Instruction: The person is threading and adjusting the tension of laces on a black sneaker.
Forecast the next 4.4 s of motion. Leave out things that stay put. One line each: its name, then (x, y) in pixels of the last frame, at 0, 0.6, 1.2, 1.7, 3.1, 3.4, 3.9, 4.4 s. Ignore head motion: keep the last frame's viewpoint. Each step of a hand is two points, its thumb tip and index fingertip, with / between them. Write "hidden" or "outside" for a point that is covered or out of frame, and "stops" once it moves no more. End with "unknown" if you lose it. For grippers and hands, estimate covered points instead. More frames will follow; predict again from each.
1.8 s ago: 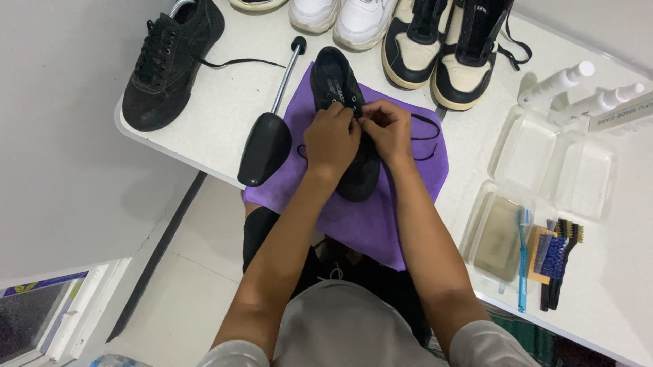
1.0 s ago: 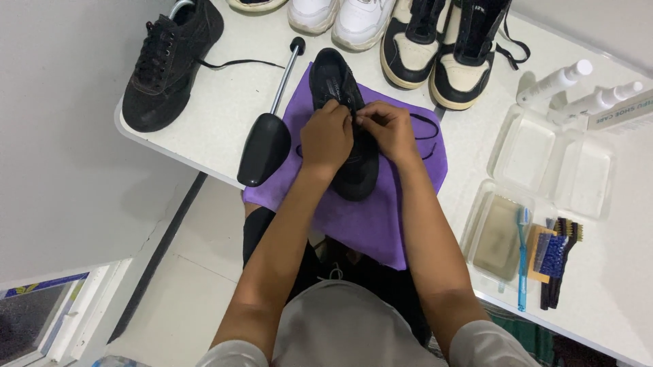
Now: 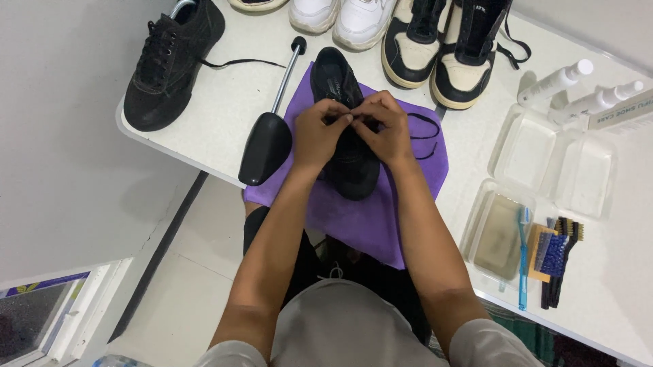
black shoelace: (352, 115) (349, 118) (352, 118) (358, 119) (360, 117) (360, 117) (370, 110) (368, 109)
left hand: (350, 115)/(350, 110) (344, 119)/(348, 117) (343, 118)/(342, 118) (350, 119)/(350, 120) (352, 114)/(356, 116) (355, 114)/(359, 115) (303, 99)/(320, 84) (278, 93)/(292, 72)
right hand: (353, 118)/(350, 110) (351, 118)/(351, 113) (360, 121)/(360, 114) (361, 120)/(360, 114) (361, 119)/(358, 112) (361, 118)/(359, 114) (392, 96)/(392, 93) (405, 91)/(408, 90)

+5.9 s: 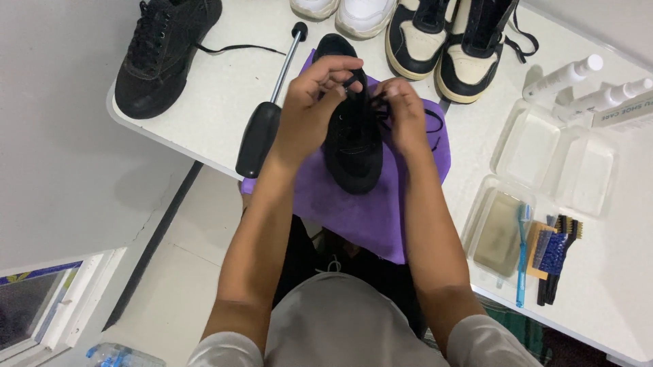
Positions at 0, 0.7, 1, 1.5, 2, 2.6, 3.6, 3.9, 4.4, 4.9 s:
black shoelace: (375, 102) (393, 111) (416, 109) (380, 92) (414, 106) (415, 105) (381, 98) (386, 93) (413, 105) (426, 108)
left hand: (342, 87)/(361, 66) (334, 95)/(352, 76) (336, 96)/(348, 90) (339, 103)/(341, 99) (347, 113)/(345, 108) (348, 111)/(344, 111) (333, 115)/(338, 116) (335, 116)/(341, 118) (339, 110)/(346, 105) (338, 102)/(336, 73)
right hand: (388, 88)/(378, 95) (420, 79)/(446, 58) (366, 102)/(367, 105) (404, 83)/(398, 84) (358, 105)/(362, 101) (368, 94)/(363, 94) (388, 85)/(384, 90) (406, 80)/(401, 80) (363, 98)/(362, 97) (362, 101)/(372, 105)

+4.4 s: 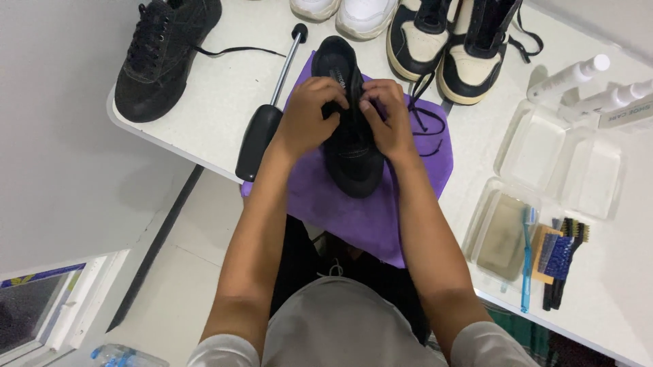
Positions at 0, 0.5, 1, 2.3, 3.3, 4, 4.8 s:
black shoelace: (413, 107) (426, 111) (418, 104) (381, 92) (399, 112) (399, 138) (387, 125)
left hand: (338, 113)/(346, 108) (338, 106)/(335, 76) (329, 104)/(328, 78) (332, 107)/(334, 85) (325, 111)/(325, 104) stops
right hand: (363, 101)/(362, 100) (362, 104)/(372, 108) (369, 107)/(374, 128) (483, 29)/(462, 46) (642, 104)/(607, 84) (554, 65)/(571, 56) (410, 78)/(420, 48)

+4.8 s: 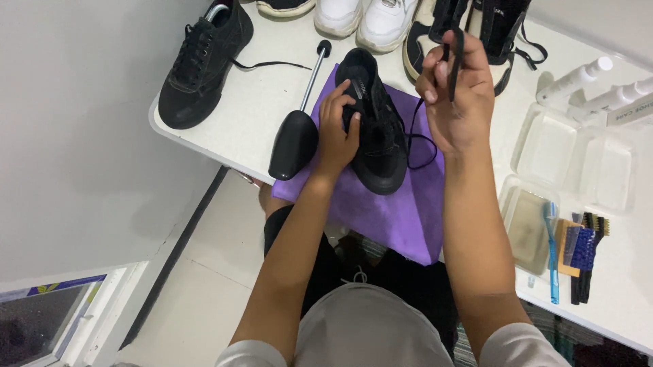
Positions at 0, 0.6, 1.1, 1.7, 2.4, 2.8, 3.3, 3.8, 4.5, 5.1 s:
black shoelace: (418, 112) (407, 108) (411, 107) (373, 129) (370, 118) (367, 118) (364, 116) (363, 116) (362, 115) (335, 108)
left hand: (355, 113)/(357, 105) (355, 113)/(356, 105) (352, 111)/(350, 108) (353, 111)/(352, 107) (352, 113)/(352, 104) (350, 113)/(351, 107) (351, 110)/(351, 104) (355, 110)/(355, 105) (361, 114)/(354, 116) (269, 101)/(269, 94)
right hand: (440, 67)/(447, 42) (396, 95)/(408, 75) (401, 93)/(430, 66) (377, 127)/(369, 124) (373, 119)/(369, 113) (371, 115)/(366, 113) (370, 113)/(366, 116) (367, 113)/(365, 115) (368, 114)/(362, 113) (367, 114)/(366, 110)

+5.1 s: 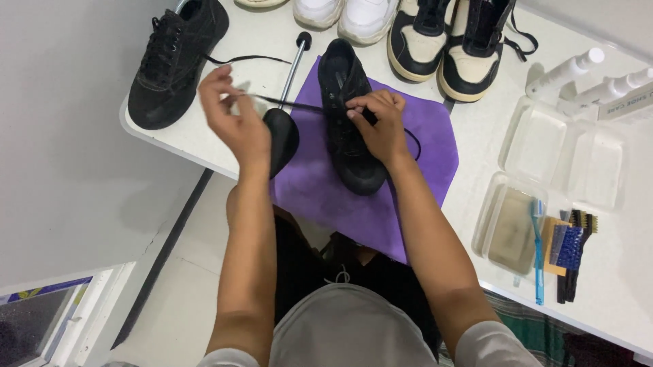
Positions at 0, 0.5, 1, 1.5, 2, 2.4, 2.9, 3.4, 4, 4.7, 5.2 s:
black shoelace: (311, 107) (340, 115) (294, 104) (280, 102) (303, 107) (265, 95) (270, 95) stops
left hand: (239, 101)/(238, 94) (335, 114)/(334, 115) (234, 100)/(235, 104) (336, 116)/(330, 115) (265, 106)/(268, 112) (326, 109)/(320, 96) (334, 107)/(333, 111) (334, 101)/(337, 108) (337, 97)/(335, 104) (341, 109)/(340, 106) (335, 97)/(328, 113)
right hand: (348, 112)/(347, 107) (352, 113)/(346, 102) (360, 110)/(357, 95) (356, 114)/(353, 95) (351, 125)/(354, 93) (364, 115)/(357, 91) (357, 109)/(352, 102) (374, 98)/(370, 100) stops

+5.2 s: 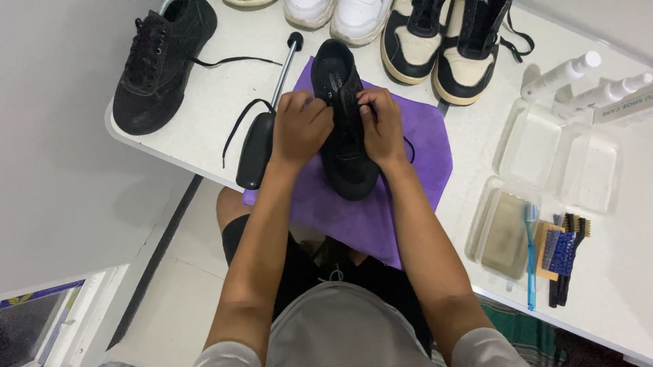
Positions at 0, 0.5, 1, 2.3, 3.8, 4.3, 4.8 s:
left hand: (325, 103)/(319, 119) (332, 108)/(327, 101) (326, 112)/(326, 106) (327, 118)/(328, 113) (325, 114)/(334, 106) (328, 116)/(338, 109) (335, 112)/(345, 113)
right hand: (366, 102)/(361, 104) (346, 112)/(340, 107) (342, 114)/(339, 113) (362, 97)/(351, 108) (376, 94)/(358, 97) (366, 120)/(345, 116) (376, 113)/(355, 96)

